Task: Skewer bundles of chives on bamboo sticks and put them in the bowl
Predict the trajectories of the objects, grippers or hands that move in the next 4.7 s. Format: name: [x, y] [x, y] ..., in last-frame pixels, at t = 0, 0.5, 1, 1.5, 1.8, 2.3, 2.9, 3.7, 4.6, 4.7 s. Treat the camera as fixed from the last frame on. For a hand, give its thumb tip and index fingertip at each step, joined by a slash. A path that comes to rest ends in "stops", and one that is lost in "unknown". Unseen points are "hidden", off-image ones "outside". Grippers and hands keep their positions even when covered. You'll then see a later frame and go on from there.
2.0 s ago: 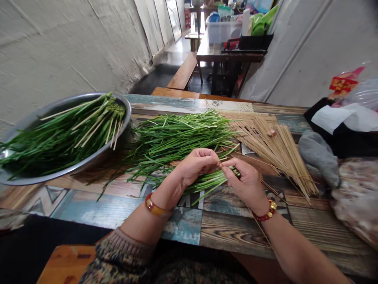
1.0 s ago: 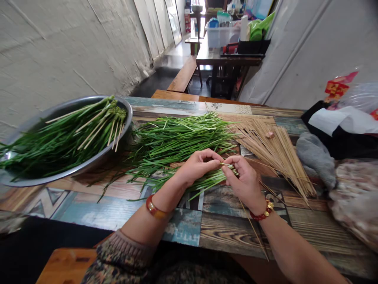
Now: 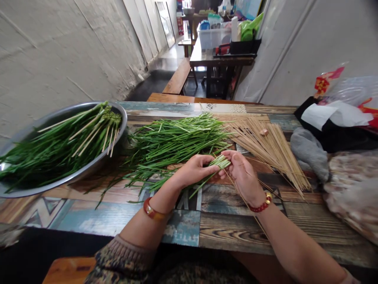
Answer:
left hand: [223, 169]/[218, 173] [220, 169]/[217, 173] [211, 160]/[212, 155] [203, 153]/[206, 150] [210, 156]/[211, 157] [217, 158]/[220, 156] [217, 158]/[219, 161] stops
right hand: [233, 156]/[223, 156] [217, 163]/[219, 168] [218, 163]/[219, 168] [222, 160]/[222, 164] [226, 157]/[224, 157] [222, 161]/[218, 156] [222, 162]/[218, 161] stops

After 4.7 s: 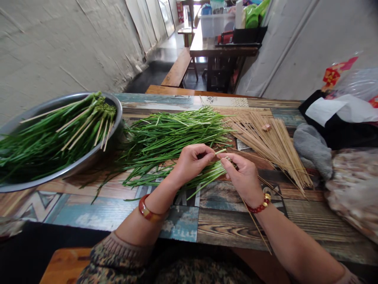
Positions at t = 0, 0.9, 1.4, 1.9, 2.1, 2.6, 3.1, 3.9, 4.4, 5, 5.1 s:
bamboo skewer: [245, 205] [244, 205] [242, 201] [241, 222] [238, 223] [238, 217] [236, 213] [241, 203] stops
bundle of green chives: [196, 177] [196, 178] [193, 177] [182, 188] [182, 190] [187, 189] [185, 184] [192, 178] stops
left hand: [216, 154]/[217, 159] [215, 153]/[216, 158] [220, 161]/[221, 164] [206, 151]/[210, 153] [207, 154]/[211, 153] [210, 158]/[207, 159] [205, 151]/[208, 149] [213, 154]/[214, 158] [214, 155]/[214, 158] [215, 157]/[214, 160] [216, 158]/[215, 162]
right hand: [222, 159]/[216, 157] [221, 158]/[219, 146] [221, 158]/[222, 156] [210, 172]/[213, 176] [209, 176]/[212, 179] [209, 174]/[211, 176] [211, 167]/[208, 165] [218, 161]/[214, 158] [219, 161]/[214, 157] [218, 162]/[219, 150] [218, 161]/[220, 154]

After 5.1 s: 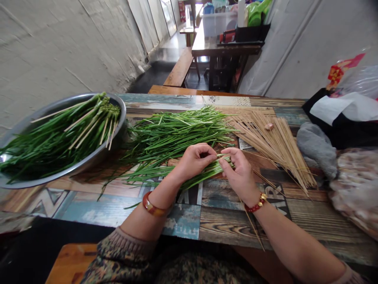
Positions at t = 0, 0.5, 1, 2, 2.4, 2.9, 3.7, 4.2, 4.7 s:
left hand: [218, 157]/[217, 161] [202, 142]/[206, 142] [202, 147]/[206, 144] [199, 147]/[206, 143] [211, 148]/[214, 150] [211, 152]/[213, 154] [216, 154]/[216, 158] [211, 149]/[214, 153] [215, 154]/[218, 157]
right hand: [220, 160]/[222, 153] [219, 159]/[220, 154] [217, 162]/[216, 159] [217, 161]/[217, 158] [220, 157]/[217, 151] [222, 158]/[219, 150] [221, 159]/[218, 152] [221, 159]/[221, 145] [220, 160]/[219, 152]

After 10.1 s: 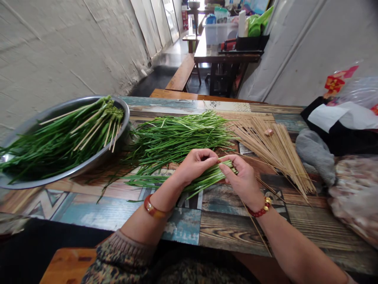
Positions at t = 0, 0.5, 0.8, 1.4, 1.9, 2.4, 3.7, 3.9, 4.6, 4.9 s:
right hand: [220, 165]/[220, 162] [220, 165]/[219, 162] [220, 165]/[220, 162] [220, 165]/[219, 162] [221, 164]/[219, 161] [221, 164]/[219, 161] [220, 165]/[221, 160] [220, 165]/[221, 161] [222, 163]/[222, 162] [228, 159]/[223, 154]

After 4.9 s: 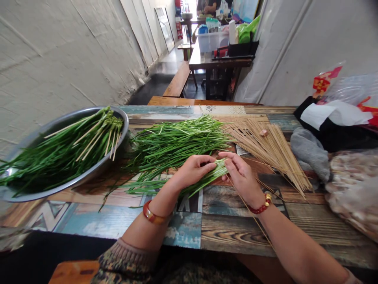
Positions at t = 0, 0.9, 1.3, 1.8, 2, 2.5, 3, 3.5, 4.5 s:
bamboo skewer: [247, 205] [246, 200] [249, 215] [246, 214] [248, 215] [248, 214] [254, 217] [254, 211] [252, 213]
bundle of green chives: [197, 181] [185, 178] [183, 196] [188, 185] [194, 183] [189, 184] [193, 182] [201, 180] [201, 183]
left hand: [217, 165]/[220, 168] [189, 143]/[190, 144] [182, 163]/[185, 159] [215, 142]/[217, 140] [227, 142]/[227, 142] [224, 125]/[221, 126] [212, 154]/[207, 156] [222, 158]/[221, 158] [219, 161]/[219, 162]
right hand: [225, 161]/[219, 157] [218, 169]/[218, 175] [221, 194]/[223, 196] [217, 175]/[222, 180] [217, 176]/[224, 180] [214, 170]/[217, 174] [222, 166]/[221, 170] [226, 166]/[219, 161] [224, 167]/[218, 162]

